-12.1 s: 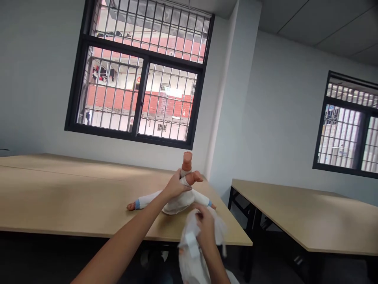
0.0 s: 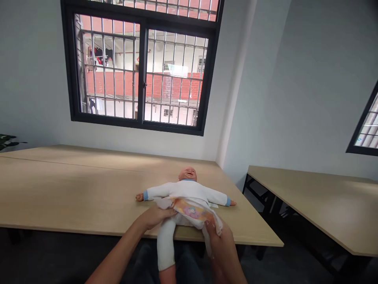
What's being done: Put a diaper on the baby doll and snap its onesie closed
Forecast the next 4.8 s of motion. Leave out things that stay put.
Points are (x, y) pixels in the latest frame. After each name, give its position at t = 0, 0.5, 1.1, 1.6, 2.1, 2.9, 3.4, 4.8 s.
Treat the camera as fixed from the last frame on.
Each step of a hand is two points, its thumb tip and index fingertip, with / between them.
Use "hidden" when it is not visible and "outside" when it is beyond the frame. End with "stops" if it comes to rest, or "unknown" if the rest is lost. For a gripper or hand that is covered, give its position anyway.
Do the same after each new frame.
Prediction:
white diaper with orange print: (190, 215) (187, 201) (192, 208) stops
left hand: (178, 207)/(182, 202) (181, 192)/(184, 190) (184, 201)/(192, 195) (203, 212)/(203, 204) (209, 208)/(210, 202) (209, 209)/(210, 202) (211, 210)/(208, 206) (205, 207)/(200, 184)
right hand: (207, 218)/(202, 213) (201, 195)/(199, 194) (201, 201)/(203, 201) (216, 209)/(218, 209) (213, 207)/(214, 208) (216, 201)/(216, 204) (218, 201)/(217, 204) (202, 199)/(204, 200)

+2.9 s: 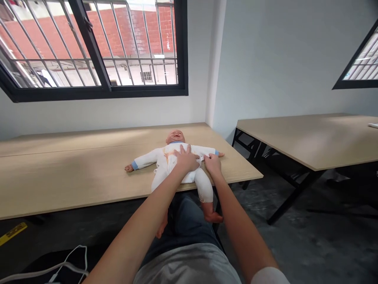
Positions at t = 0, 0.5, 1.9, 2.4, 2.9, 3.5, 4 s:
white diaper with orange print: (182, 166) (183, 166) (182, 166) (179, 169) (179, 169) (176, 171) (175, 170)
left hand: (199, 164)/(200, 158) (200, 165)/(198, 162) (195, 163)/(188, 145) (189, 160)/(184, 144) (179, 153)/(177, 145) (163, 168)/(166, 162) (156, 161)/(155, 166)
right hand: (206, 156)/(205, 159) (207, 156)/(206, 159) (190, 157)/(192, 157) (182, 153)/(179, 157) (181, 155)/(182, 157) (170, 155)/(170, 156) (170, 155)/(170, 156)

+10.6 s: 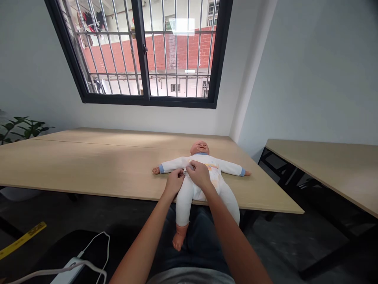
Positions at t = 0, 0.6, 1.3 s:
right hand: (190, 168)/(194, 171) (190, 168)/(193, 172) (203, 166)/(202, 166)

